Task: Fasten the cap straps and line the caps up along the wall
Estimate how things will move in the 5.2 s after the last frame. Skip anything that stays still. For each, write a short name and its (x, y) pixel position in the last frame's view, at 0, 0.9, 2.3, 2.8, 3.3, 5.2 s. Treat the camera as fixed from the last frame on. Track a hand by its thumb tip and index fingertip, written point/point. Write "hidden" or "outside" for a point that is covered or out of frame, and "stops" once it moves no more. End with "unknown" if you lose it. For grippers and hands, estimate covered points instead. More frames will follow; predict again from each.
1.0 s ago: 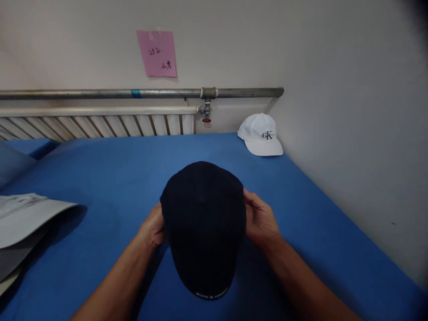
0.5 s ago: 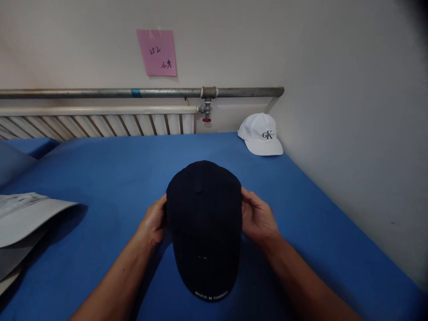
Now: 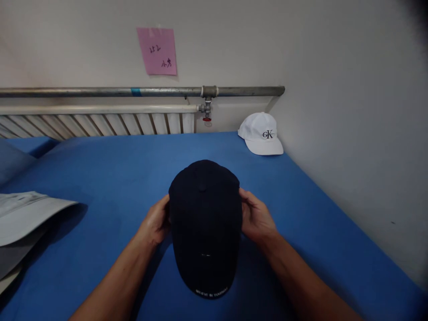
black baseball cap: (205, 223) (198, 224) (159, 194) (153, 189) (170, 178) (229, 133)
left hand: (181, 194)/(175, 204) (174, 191)/(177, 194) (128, 181)/(142, 170) unknown
right hand: (234, 188)/(233, 187) (223, 193)/(221, 197) (205, 219)/(206, 221) (210, 222)/(211, 220) (226, 209)/(224, 206) (250, 145)/(246, 146)

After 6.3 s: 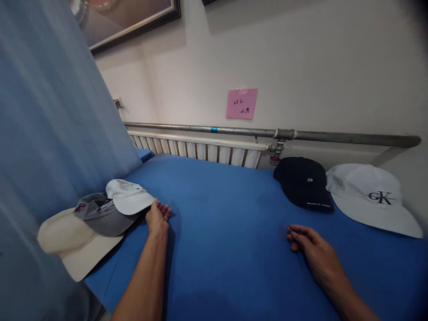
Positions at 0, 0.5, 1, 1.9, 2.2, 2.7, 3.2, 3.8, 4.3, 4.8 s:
white cap with brass buckle: (129, 196) (198, 172) (295, 250) (291, 255) (274, 248) (277, 249) (278, 250) (282, 254) (282, 253) (286, 262)
left hand: (157, 199)/(159, 203) (195, 201)/(192, 201) (224, 212)/(221, 217) (253, 261)/(264, 242) (254, 279)/(255, 272) (254, 264)/(246, 266) (256, 266)/(251, 266) (254, 273)/(252, 269) (257, 274)/(250, 271) (251, 268)/(244, 266)
right hand: (293, 230)/(290, 227) (294, 231)/(292, 228) (308, 228)/(296, 222) (293, 274)/(293, 283) (295, 275)/(289, 278) (270, 300)/(261, 280) (258, 300)/(249, 292) (280, 271)/(272, 276) (272, 281)/(262, 282) (269, 284)/(264, 287)

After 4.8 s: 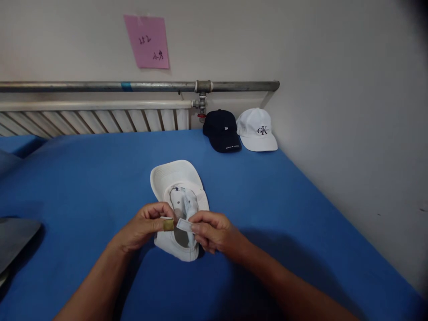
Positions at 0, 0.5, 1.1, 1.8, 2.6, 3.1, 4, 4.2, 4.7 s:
left hand: (175, 222)/(171, 223) (175, 225)/(174, 228) (177, 226)/(175, 229) (178, 226)/(177, 228) (175, 225)/(174, 220) (176, 251)/(178, 228) (187, 241)/(189, 224) (185, 240)/(185, 225) (183, 239)/(183, 222)
right hand: (189, 226)/(188, 231) (188, 232)/(187, 235) (188, 232)/(187, 234) (187, 233)/(187, 234) (186, 232)/(191, 237) (187, 234)/(190, 238) (186, 233)/(188, 237) (188, 231)/(192, 237) (187, 235)/(192, 245)

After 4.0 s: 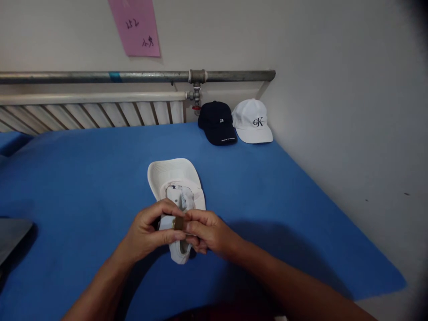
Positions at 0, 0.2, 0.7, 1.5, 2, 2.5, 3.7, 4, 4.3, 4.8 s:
left hand: (183, 233)/(183, 216) (180, 233)/(180, 217) (178, 231)/(177, 214) (174, 224)/(174, 216) (172, 219)/(169, 213) (174, 221)/(172, 218) (179, 214)/(179, 211) (179, 235)/(181, 211) (181, 222)/(181, 211) (181, 218)/(181, 209)
right hand: (181, 225)/(184, 229) (183, 223)/(187, 229) (181, 228)/(187, 237) (186, 221)/(185, 225) (184, 222)/(187, 222) (185, 226)/(187, 228) (186, 219)/(188, 220) stops

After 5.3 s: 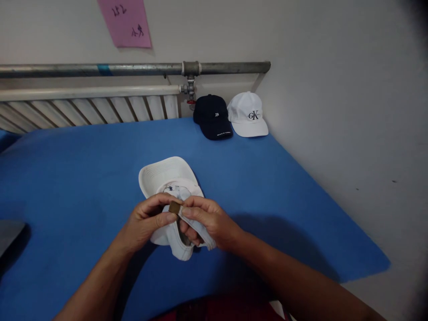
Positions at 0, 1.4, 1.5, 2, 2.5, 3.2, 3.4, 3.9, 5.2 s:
white cap with brass buckle: (174, 199) (202, 216) (205, 218) (184, 214) (168, 210) (167, 201) (168, 198) (172, 198) (177, 198)
left hand: (177, 214)/(179, 204) (214, 229)/(206, 231) (226, 233)/(222, 230) (212, 237)/(207, 237) (183, 201)/(178, 193) (168, 190)/(169, 185) (166, 188)/(167, 182) (162, 188)/(167, 183) (172, 188)/(174, 183)
right hand: (182, 210)/(184, 214) (230, 225)/(228, 214) (228, 239)/(223, 219) (211, 238)/(205, 223) (178, 194)/(186, 200) (191, 190)/(184, 198) (188, 196)/(184, 197) (193, 182)/(192, 183) (190, 188)/(191, 189)

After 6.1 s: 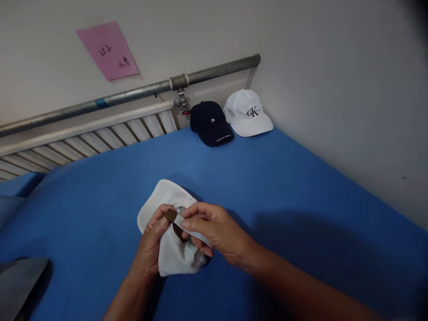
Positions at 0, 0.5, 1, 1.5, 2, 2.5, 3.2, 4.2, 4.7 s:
white cap with brass buckle: (172, 228) (172, 228) (172, 231) (160, 236) (165, 239) (166, 243) (167, 244) (171, 240) (161, 252)
left hand: (169, 216)/(173, 213) (174, 231)/(172, 215) (184, 230)/(179, 220) (180, 235)/(179, 225) (177, 242)/(176, 231) (165, 251)/(169, 247) (160, 261)/(157, 273) (161, 251)/(167, 248) (142, 233)/(163, 249)
right hand: (180, 222)/(183, 219) (180, 224)/(184, 223) (185, 226)/(186, 222) (179, 227)/(184, 221) (186, 242)/(185, 226) (186, 245)/(184, 240) (181, 264)/(179, 262) (188, 242)/(186, 229) (176, 261)/(172, 244)

